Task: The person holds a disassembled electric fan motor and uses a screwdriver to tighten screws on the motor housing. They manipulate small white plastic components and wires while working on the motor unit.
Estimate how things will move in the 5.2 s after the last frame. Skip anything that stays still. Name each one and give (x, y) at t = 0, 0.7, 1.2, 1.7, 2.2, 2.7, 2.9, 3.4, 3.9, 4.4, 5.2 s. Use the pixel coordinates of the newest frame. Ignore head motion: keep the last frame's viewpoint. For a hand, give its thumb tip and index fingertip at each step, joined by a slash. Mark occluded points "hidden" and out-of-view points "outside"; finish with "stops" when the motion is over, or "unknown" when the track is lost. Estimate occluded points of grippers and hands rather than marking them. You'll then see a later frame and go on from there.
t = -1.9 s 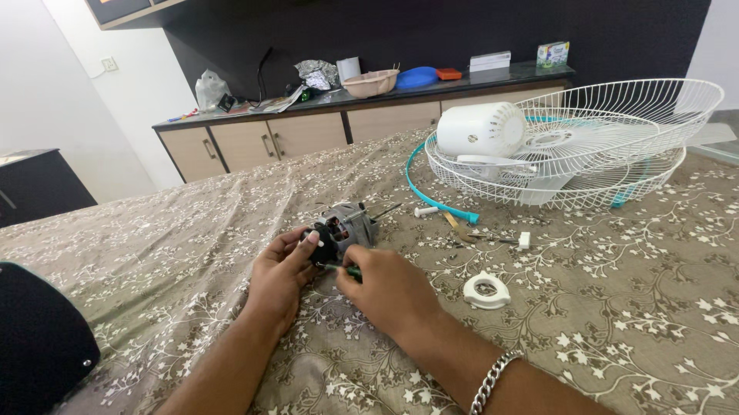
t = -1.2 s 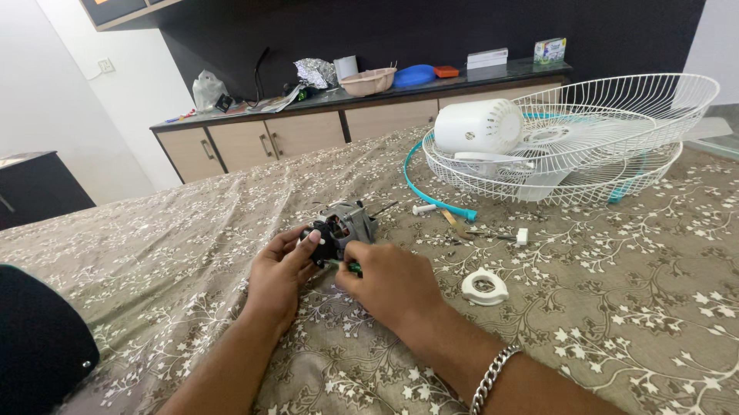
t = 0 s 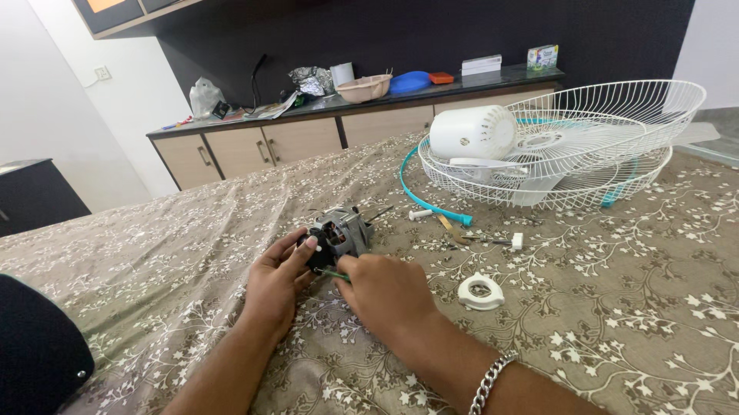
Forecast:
right hand: (338, 282)/(350, 278) (339, 283)/(353, 278) (334, 278)/(348, 294) (333, 275)/(346, 272) (327, 271)/(343, 282) (338, 278)/(346, 282) (340, 280)/(345, 284) (325, 271)/(330, 282) (342, 280)/(342, 274) (321, 269)/(322, 286) (323, 267)/(326, 280)

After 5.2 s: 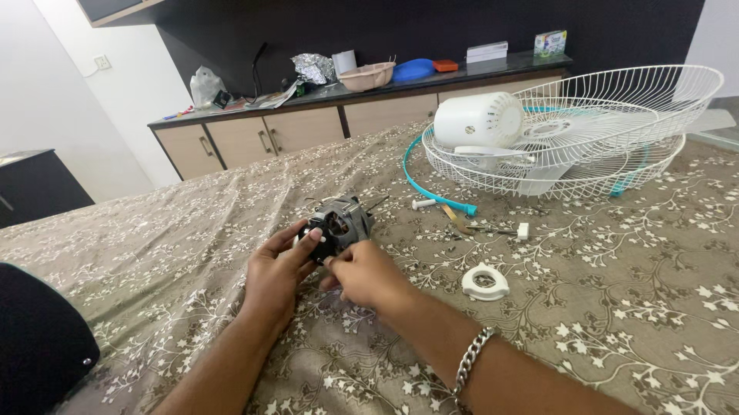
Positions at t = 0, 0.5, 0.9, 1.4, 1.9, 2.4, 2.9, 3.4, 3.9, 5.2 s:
green-handled screwdriver: hidden hidden hidden hidden hidden hidden (385, 224) (433, 236) (425, 243) (367, 232)
left hand: (311, 236)/(308, 224) (312, 237)/(309, 225) (311, 239)/(310, 229) (314, 241)/(312, 227) (313, 241)/(311, 230) (312, 240)/(310, 229) (302, 241)/(304, 231) (325, 246)/(303, 225) stops
right hand: (325, 262)/(329, 274) (334, 270)/(338, 269) (331, 271)/(336, 277) (330, 273)/(337, 280) (339, 273)/(343, 272) (326, 268)/(330, 279) (371, 244)/(389, 242) (418, 266)/(426, 251) (416, 265)/(423, 256) (348, 242)/(347, 241)

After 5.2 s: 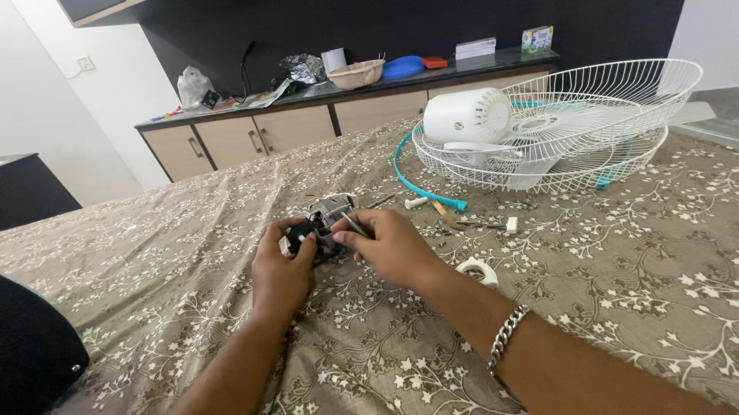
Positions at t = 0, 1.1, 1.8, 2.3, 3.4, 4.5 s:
green-handled screwdriver: (357, 227) (324, 212) (363, 196) (357, 221) (343, 229) (341, 234)
right hand: (339, 237)/(338, 236) (312, 222)/(322, 218) (359, 208)/(358, 181) (346, 224)/(343, 213) (334, 239)/(340, 223) (330, 241)/(337, 223)

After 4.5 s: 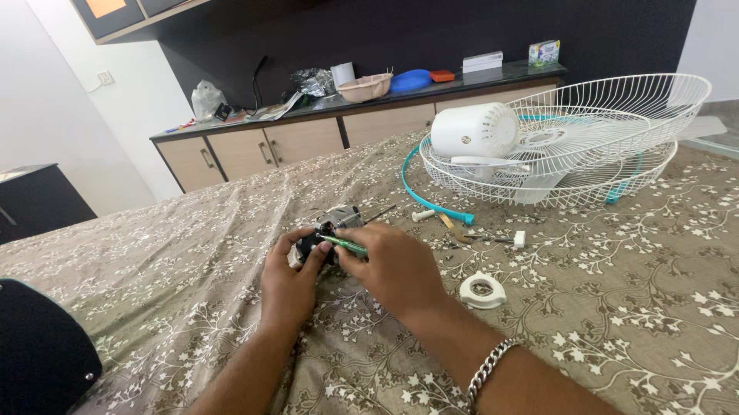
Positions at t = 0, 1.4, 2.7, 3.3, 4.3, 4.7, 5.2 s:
left hand: (325, 246)/(311, 234) (325, 255)/(309, 231) (327, 261)/(308, 233) stops
right hand: (338, 252)/(344, 235) (339, 256)/(358, 241) (343, 244)/(360, 258) (347, 242)/(366, 255) (345, 247)/(362, 259) (349, 258)/(358, 254) (343, 260)/(358, 251)

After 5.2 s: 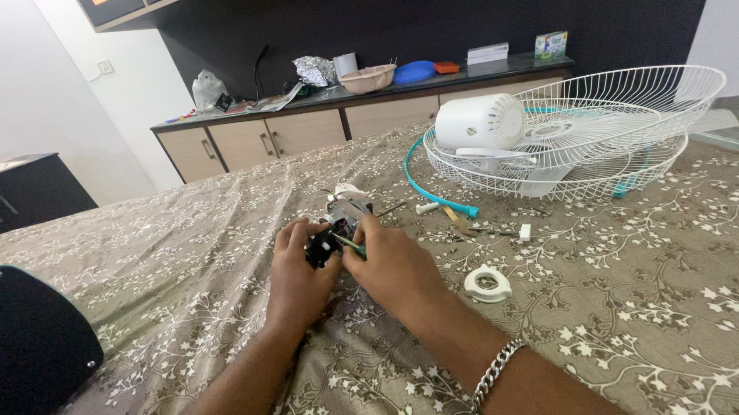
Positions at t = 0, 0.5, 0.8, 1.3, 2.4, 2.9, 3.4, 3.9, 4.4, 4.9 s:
right hand: (347, 252)/(363, 244) (349, 246)/(360, 255) (347, 255)/(360, 251) (348, 247)/(357, 258) (345, 246)/(359, 244) (344, 246)/(354, 238) (343, 248)/(347, 240) (345, 243)/(349, 236) (352, 244)/(355, 234) (349, 241)/(359, 240)

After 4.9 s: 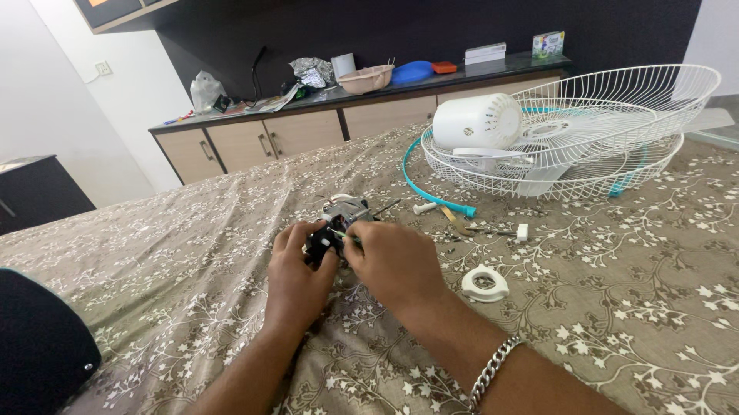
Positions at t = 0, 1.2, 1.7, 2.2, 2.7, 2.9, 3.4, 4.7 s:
grey metal fan motor: (339, 224) (340, 231) (339, 231) (339, 231) (334, 233) (327, 246) (327, 249) (325, 252)
green-handled screwdriver: (348, 237) (384, 209) (398, 239) (413, 271) (413, 271) (413, 271) (413, 271) hidden
left hand: (331, 251)/(318, 223) (323, 248)/(303, 227) (291, 231)/(287, 235) (303, 210)/(318, 235) (295, 222)/(307, 230) (297, 233)/(293, 215) (265, 229)/(293, 215) (280, 235)/(295, 227)
right hand: (348, 241)/(357, 240) (388, 217)/(395, 205) (414, 235)/(432, 230) (403, 239)/(424, 207) (406, 236)/(400, 228) (397, 237)/(395, 233) (399, 238)/(397, 235) (374, 241)/(380, 224)

